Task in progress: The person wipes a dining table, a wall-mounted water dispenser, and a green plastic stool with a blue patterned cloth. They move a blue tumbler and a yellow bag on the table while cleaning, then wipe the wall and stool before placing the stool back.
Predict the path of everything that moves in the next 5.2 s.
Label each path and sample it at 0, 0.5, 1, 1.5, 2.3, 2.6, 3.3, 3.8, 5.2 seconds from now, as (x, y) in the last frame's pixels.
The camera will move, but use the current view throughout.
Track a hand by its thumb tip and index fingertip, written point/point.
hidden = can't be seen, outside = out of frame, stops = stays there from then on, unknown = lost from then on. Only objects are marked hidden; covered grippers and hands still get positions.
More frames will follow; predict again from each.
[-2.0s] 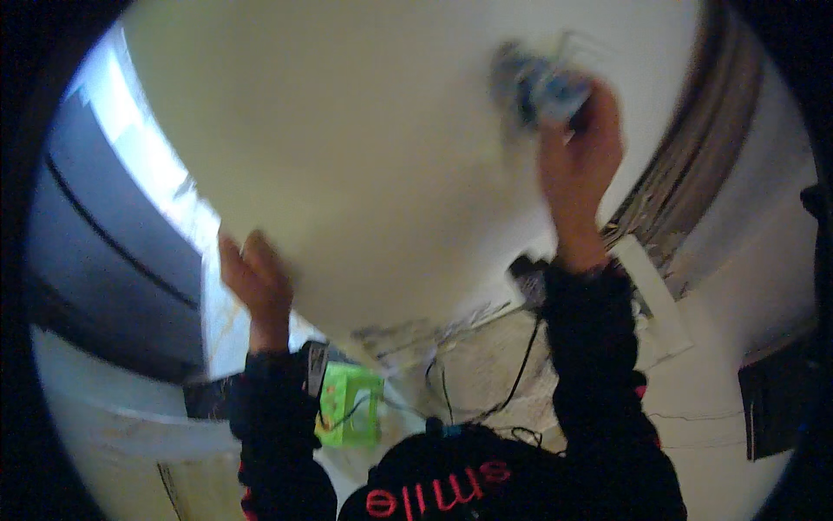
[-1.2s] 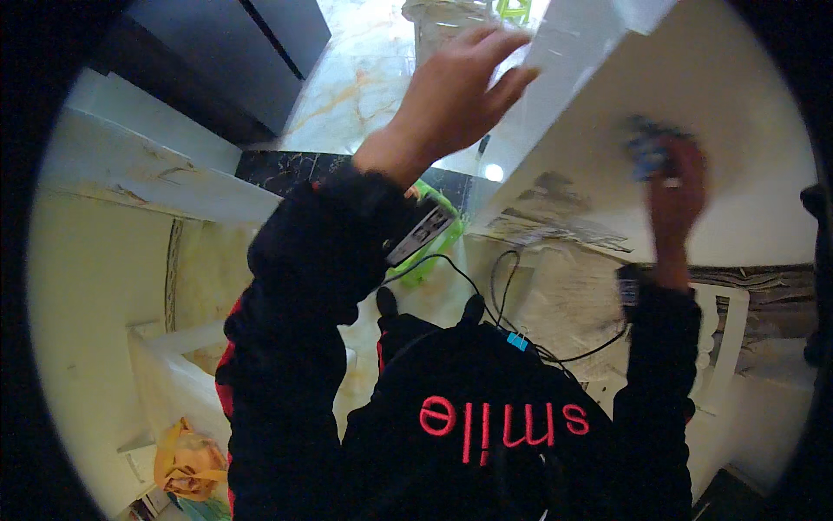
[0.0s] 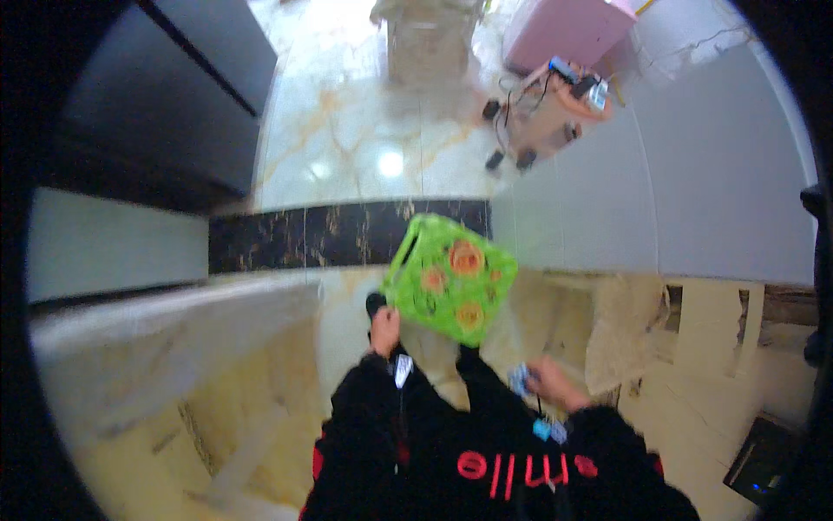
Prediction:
blue patterned cloth: (521, 380) (500, 400) (510, 384) (536, 300) (567, 223) (601, 239) (657, 240) (567, 312) (623, 274)
green plastic stool with rose pattern: (450, 279) (456, 298) (456, 307) (441, 264) (450, 242) (453, 242) (477, 255) (488, 243) (504, 268)
left hand: (397, 312)/(394, 312) (409, 266)/(420, 274) (429, 278)/(429, 290) (457, 243)/(451, 261) (449, 168)/(465, 186) (465, 177)/(479, 201) (524, 217)/(521, 233) (507, 209)/(511, 214) (517, 218)/(516, 231)
right hand: (527, 381)/(529, 374) (501, 402)/(510, 400) (516, 386)/(521, 382) (532, 308)/(544, 291) (563, 248)/(575, 238) (593, 249)/(603, 245) (652, 243)/(661, 240) (561, 326)/(572, 316) (612, 274)/(620, 268)

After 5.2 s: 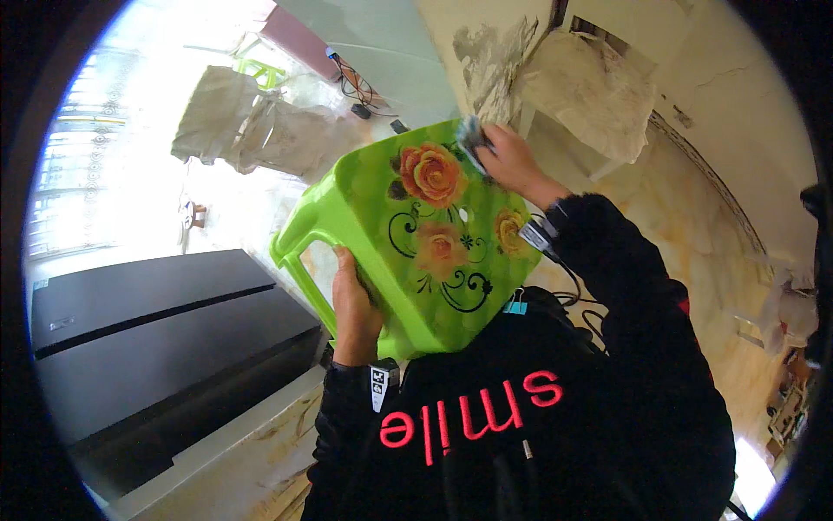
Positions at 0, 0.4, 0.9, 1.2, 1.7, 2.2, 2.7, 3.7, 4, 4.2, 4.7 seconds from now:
blue patterned cloth: (472, 141) (472, 228) (479, 246) (483, 258) (529, 229) (542, 247) (503, 219) (274, 141) (196, 128) (165, 140) (191, 83)
green plastic stool with rose pattern: (416, 240) (410, 234) (435, 237) (460, 241) (530, 214) (547, 198) stops
white chair draped with cream cloth: (254, 126) (254, 126) (254, 126) (254, 126) (254, 126) (254, 126) (254, 126) (254, 126) (254, 126) (255, 101) (255, 117)
left hand: (339, 247)/(367, 235) (339, 239)/(363, 226) (374, 228)/(399, 226) (399, 255)/(412, 258) (378, 312)/(384, 316) (361, 318)/(367, 322) (317, 307)/(328, 307) (205, 248)/(210, 249) (182, 180)/(173, 181) (179, 151)/(171, 147) (181, 149)/(179, 143)
right hand: (464, 154)/(465, 141) (482, 243)/(472, 223) (475, 251)/(483, 245) (481, 255)/(491, 251) (525, 227)/(535, 227) (539, 241)/(545, 239) (498, 220)/(504, 223) (271, 141)/(279, 138) (197, 126)/(199, 123) (171, 136)/(167, 134) (190, 83)/(192, 80)

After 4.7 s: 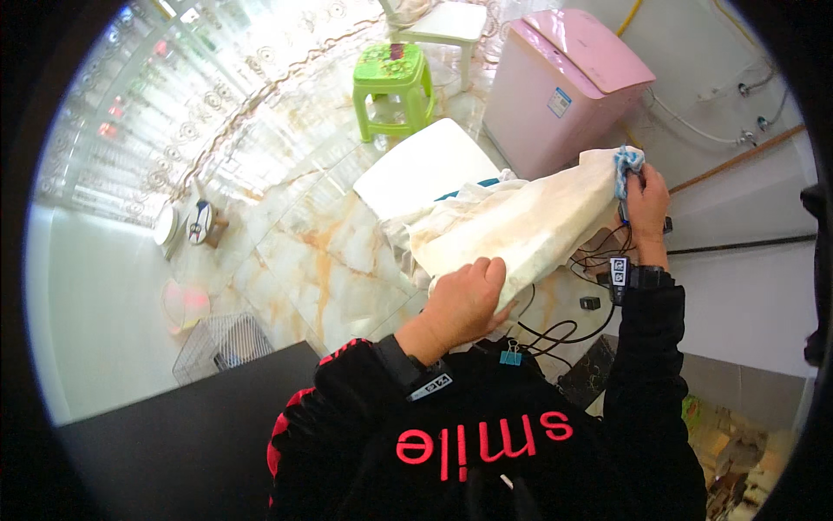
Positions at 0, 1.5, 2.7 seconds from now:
blue patterned cloth: (627, 172) (511, 265) (410, 205)
white chair draped with cream cloth: (492, 215) (494, 212) (454, 181)
left hand: (508, 304)/(496, 273) (451, 313)/(463, 273) (242, 183)/(243, 179)
right hand: (627, 171)/(627, 165) (512, 279)/(513, 266) (408, 206)/(416, 206)

